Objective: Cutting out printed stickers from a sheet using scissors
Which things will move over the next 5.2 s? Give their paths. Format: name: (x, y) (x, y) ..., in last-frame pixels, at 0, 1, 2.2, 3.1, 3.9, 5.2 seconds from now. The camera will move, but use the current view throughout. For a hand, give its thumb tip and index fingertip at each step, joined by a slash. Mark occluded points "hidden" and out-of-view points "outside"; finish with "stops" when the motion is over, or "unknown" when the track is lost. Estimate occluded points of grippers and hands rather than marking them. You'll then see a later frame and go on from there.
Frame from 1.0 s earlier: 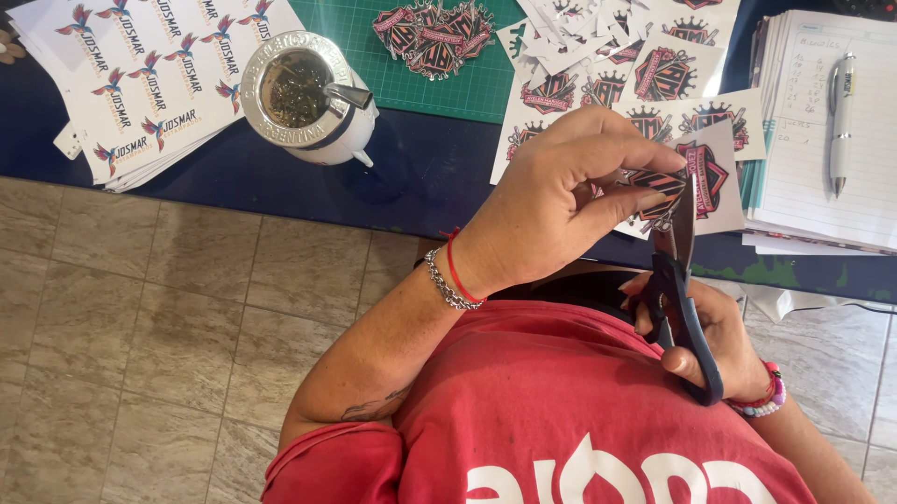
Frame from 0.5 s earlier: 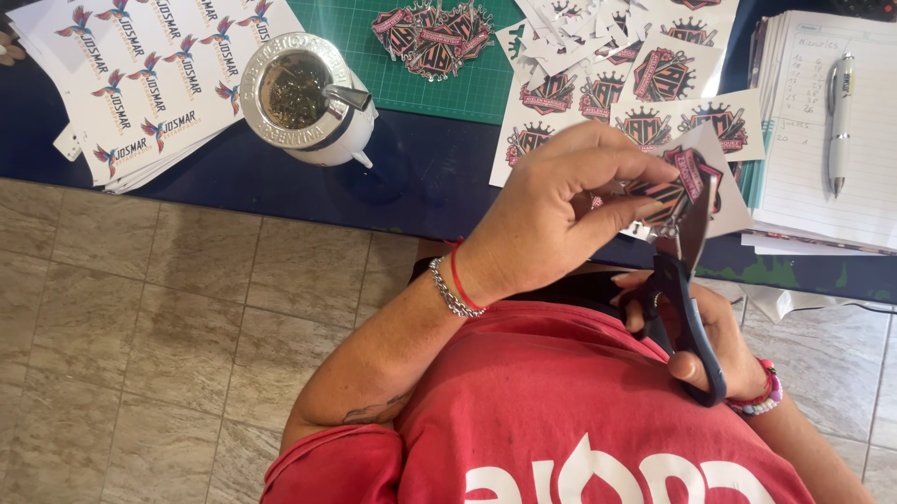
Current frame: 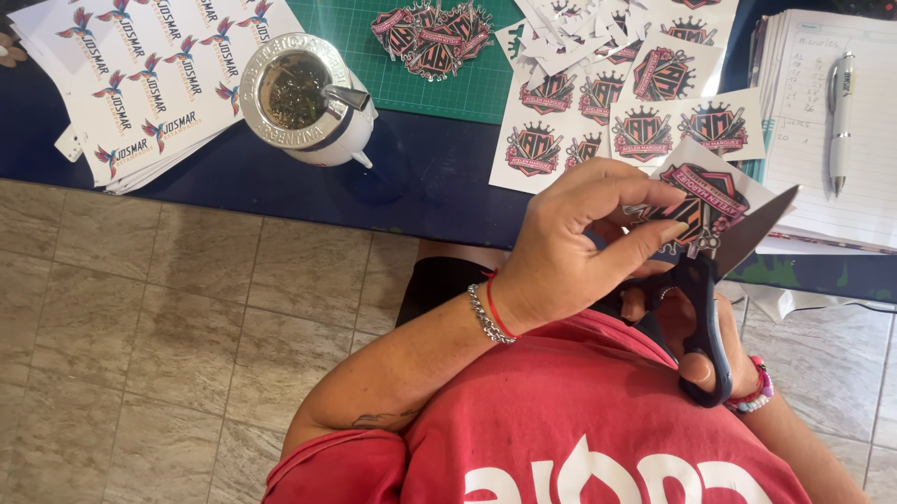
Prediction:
black-handled scissors: (701, 280) (713, 276) (730, 277) (712, 278) (710, 286) (738, 280)
pink crown logo sticker piece: (694, 200) (704, 204) (727, 227) (702, 203) (706, 208) (742, 231)
left hand: (673, 225)/(676, 199) (687, 233)/(691, 201) (703, 246)/(704, 228) (696, 238)/(683, 178) (692, 232)/(699, 177) (697, 258)/(704, 226)
right hand: (699, 369)/(633, 272) (699, 359)/(655, 290) (698, 357)/(670, 278) (692, 356)/(672, 309) (695, 366)/(650, 288) (702, 351)/(693, 256)

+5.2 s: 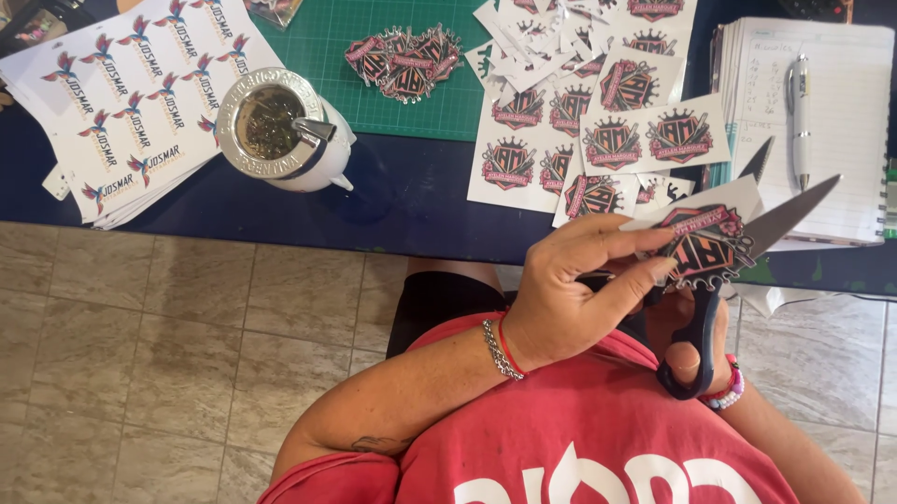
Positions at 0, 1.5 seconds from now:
black-handled scissors: (711, 283) (680, 284)
pink crown logo sticker piece: (701, 238) (669, 203)
left hand: (662, 266)/(664, 235) (631, 212)/(647, 185)
right hand: (680, 355)/(668, 261) (664, 361)/(625, 290)

